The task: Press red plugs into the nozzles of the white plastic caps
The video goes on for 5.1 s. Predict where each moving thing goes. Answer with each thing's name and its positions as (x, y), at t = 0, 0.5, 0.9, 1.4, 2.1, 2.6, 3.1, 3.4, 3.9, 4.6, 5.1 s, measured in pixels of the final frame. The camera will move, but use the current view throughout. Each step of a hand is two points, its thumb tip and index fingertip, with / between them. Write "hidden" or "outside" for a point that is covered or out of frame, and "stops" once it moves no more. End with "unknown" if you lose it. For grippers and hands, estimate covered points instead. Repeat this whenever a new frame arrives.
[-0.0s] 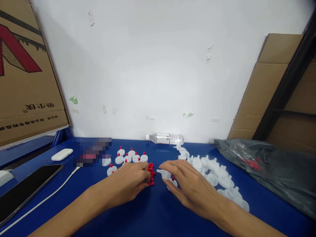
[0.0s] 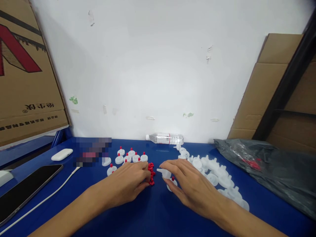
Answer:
white plastic nozzle cap: (165, 174) (165, 174) (164, 177) (167, 175) (167, 178) (168, 181) (168, 167) (162, 171) stops
small red plug: hidden hidden (153, 174) (157, 175) (158, 179) (158, 181) (164, 160) (163, 162) (160, 165) stops
left hand: (146, 182)/(147, 185) (146, 175)/(148, 178) (149, 173)/(151, 176) (147, 171)/(157, 179) (149, 174)/(160, 185) (151, 174)/(161, 187) (149, 168)/(150, 173) (139, 180)/(139, 180) (139, 183)/(137, 183) (141, 183)/(140, 184) (143, 180)/(142, 184)
right hand: (169, 178)/(160, 168) (169, 179)/(160, 171) (168, 182)/(158, 173) (176, 179)/(169, 183) (178, 183)/(170, 188) (178, 187)/(178, 199) (169, 172)/(162, 171) (169, 170)/(161, 168) (203, 149)/(213, 158) (194, 144)/(191, 143) (174, 165)/(171, 167)

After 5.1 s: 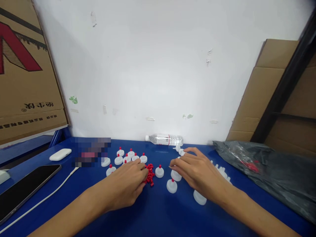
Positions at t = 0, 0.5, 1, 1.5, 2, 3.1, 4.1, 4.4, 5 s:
white plastic nozzle cap: (176, 174) (165, 209) (163, 191) (169, 181) (168, 180) (173, 172) (170, 175) stops
small red plug: hidden hidden hidden hidden (161, 175) (173, 167) (171, 169) stops
left hand: (143, 181)/(142, 185) (145, 179)/(146, 183) (150, 173)/(150, 180) (158, 170)/(164, 172) (157, 173)/(158, 181) (147, 183)/(144, 185) (151, 180)/(152, 185) stops
right hand: (174, 166)/(171, 168) (160, 206)/(164, 201) (162, 201)/(162, 191) (165, 185)/(163, 177) (166, 186)/(164, 184) (172, 169)/(171, 168) (199, 155)/(198, 158) (200, 156)/(198, 156) (199, 160)/(194, 155)

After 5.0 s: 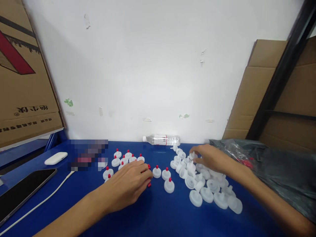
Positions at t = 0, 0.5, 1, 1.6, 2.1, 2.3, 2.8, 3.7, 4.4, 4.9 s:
white plastic nozzle cap: (194, 157) (170, 164) (165, 175) (164, 181) (174, 162) (169, 160) (164, 163) stops
white plastic nozzle cap: hidden hidden hidden hidden hidden hidden hidden (214, 169) (182, 157) (169, 174)
small red plug: hidden (154, 169) (157, 173) (164, 165) (169, 161) (173, 158) (165, 158) stops
left hand: (148, 179)/(150, 184) (152, 171)/(158, 167) (154, 174)/(160, 172) (153, 177)/(154, 188) (150, 179)/(151, 181) (149, 183)/(149, 185) (149, 183)/(150, 188) (152, 183)/(153, 188) (153, 176)/(159, 175) (156, 178)/(162, 176)
right hand: (195, 159)/(191, 155) (169, 170)/(165, 160) (163, 183)/(159, 169) (162, 189)/(157, 176) (172, 160)/(169, 159) (173, 158)/(170, 159) (190, 143)/(191, 145) (212, 163)/(214, 161) (186, 158)/(188, 159) (167, 180)/(165, 173)

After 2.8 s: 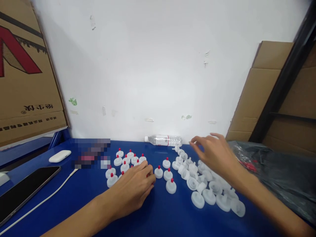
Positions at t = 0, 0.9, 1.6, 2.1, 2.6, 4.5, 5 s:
white plastic nozzle cap: hidden (216, 170) (185, 158) (171, 175) (169, 178) (167, 164) (167, 164)
small red plug: hidden hidden hidden (162, 173) hidden (168, 159) (168, 159)
left hand: (151, 183)/(152, 188) (154, 183)/(155, 188) (155, 176)/(161, 175) (158, 178)/(165, 177) (160, 181)/(168, 182) (146, 181)/(147, 185) (151, 178)/(153, 184)
right hand: (193, 144)/(193, 146) (214, 165)/(216, 163) (189, 159)/(191, 160) (169, 180)/(168, 174) (173, 181)/(165, 177) (178, 148)/(176, 150) (208, 163)/(209, 163)

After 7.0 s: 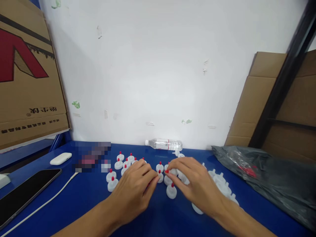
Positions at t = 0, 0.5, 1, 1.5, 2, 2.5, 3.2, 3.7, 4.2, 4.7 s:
white plastic nozzle cap: (173, 172) (162, 162) stops
white plastic nozzle cap: hidden hidden (223, 170) (209, 156) (171, 178) (170, 178) (167, 187) (161, 190) stops
small red plug: (167, 171) (165, 162) (164, 156) stops
left hand: (156, 176)/(158, 182) (141, 190)/(141, 189) (145, 186)/(146, 191) (152, 174)/(159, 177) (159, 177)/(165, 178) (162, 181)/(168, 180) (158, 182)/(159, 194) (159, 185)/(160, 190) (151, 179)/(152, 183) (149, 181)/(150, 185)
right hand: (170, 172)/(167, 170) (163, 155)/(164, 158) (219, 167)/(220, 169) (212, 154)/(212, 156) (170, 180)/(169, 176) (170, 184)/(162, 175) (169, 191)/(160, 184) (192, 153)/(192, 158) (190, 161)/(198, 173) (188, 158)/(190, 164)

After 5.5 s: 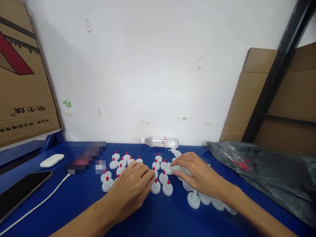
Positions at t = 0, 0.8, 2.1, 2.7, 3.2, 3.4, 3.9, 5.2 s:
white plastic nozzle cap: (174, 169) (169, 173) (165, 180) (164, 180) (175, 163) (171, 166) (168, 174) hidden
white plastic nozzle cap: hidden hidden hidden hidden hidden hidden (179, 169) (167, 179)
small red plug: hidden hidden hidden (158, 182) (172, 155) (170, 161) (168, 168) hidden
left hand: (152, 178)/(153, 184) (152, 179)/(154, 181) (155, 179)/(161, 180) (155, 179)/(162, 186) (146, 174)/(148, 178) (146, 180)/(147, 183) (144, 178)/(145, 184) (156, 177)/(161, 175)
right hand: (174, 173)/(170, 168) (173, 175)/(168, 172) (172, 187)/(159, 176) (184, 187)/(160, 188) (179, 167)/(170, 164) (175, 172)/(165, 167) (176, 172)/(174, 167) (171, 188)/(167, 176)

